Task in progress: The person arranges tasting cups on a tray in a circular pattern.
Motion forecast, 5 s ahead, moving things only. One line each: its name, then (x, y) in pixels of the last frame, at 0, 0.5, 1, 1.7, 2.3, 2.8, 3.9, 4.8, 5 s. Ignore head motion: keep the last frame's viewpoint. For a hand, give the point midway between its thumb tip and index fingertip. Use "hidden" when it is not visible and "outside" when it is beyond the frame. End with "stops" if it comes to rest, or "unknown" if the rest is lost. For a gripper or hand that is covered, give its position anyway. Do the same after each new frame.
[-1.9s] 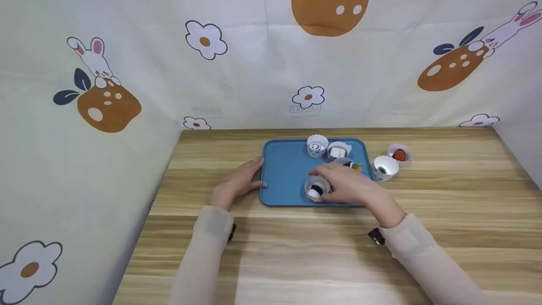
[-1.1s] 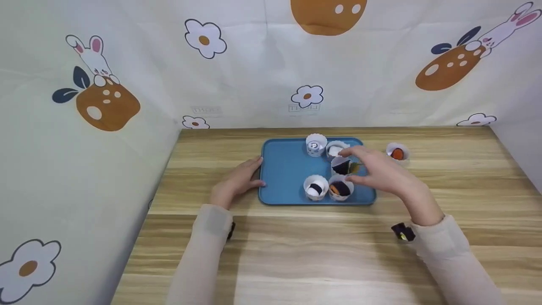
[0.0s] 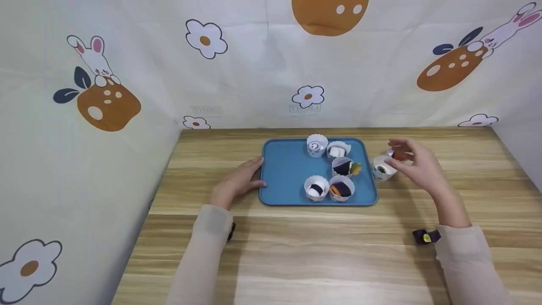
white paper cup with orange-red sushi: (398, 154) (398, 154) (398, 154) (398, 154) (399, 154) (400, 152) (405, 144) (378, 143) (367, 144)
right hand: (383, 152) (401, 146) (405, 151) (399, 155) (395, 155) (397, 154) (401, 146) (375, 144) (364, 145)

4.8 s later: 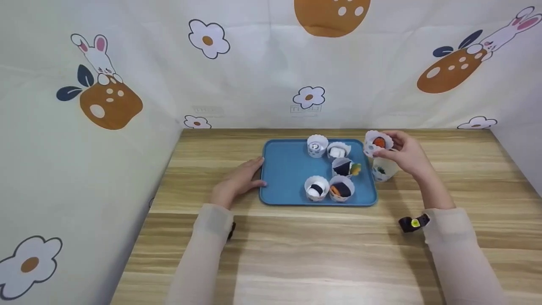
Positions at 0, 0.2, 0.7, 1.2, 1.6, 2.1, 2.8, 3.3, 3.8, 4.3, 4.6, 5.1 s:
white paper cup with orange-red sushi: (378, 144) (367, 144) (341, 146) (315, 153) (303, 162) (298, 171) stops
right hand: (375, 145) (364, 146) (337, 145) (311, 154) (297, 162) (292, 172) (290, 174) (301, 157) (330, 139) (362, 134) (375, 136) (384, 144)

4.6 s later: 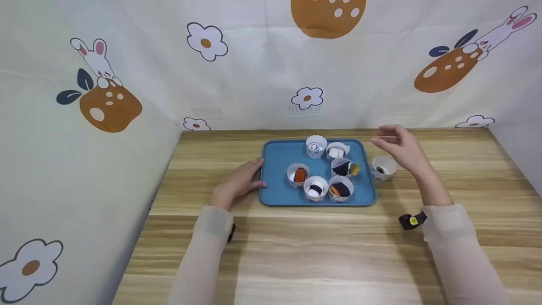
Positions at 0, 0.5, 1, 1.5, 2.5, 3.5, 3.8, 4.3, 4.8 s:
white paper cup with green-topped sushi: (383, 169) (383, 169) (383, 169) (383, 169) (384, 169) (385, 152) (375, 146) (343, 145) (319, 149)
right hand: (373, 136) (382, 143) (380, 156) (377, 165) (377, 171) (378, 153) (368, 147) (337, 145) (314, 150)

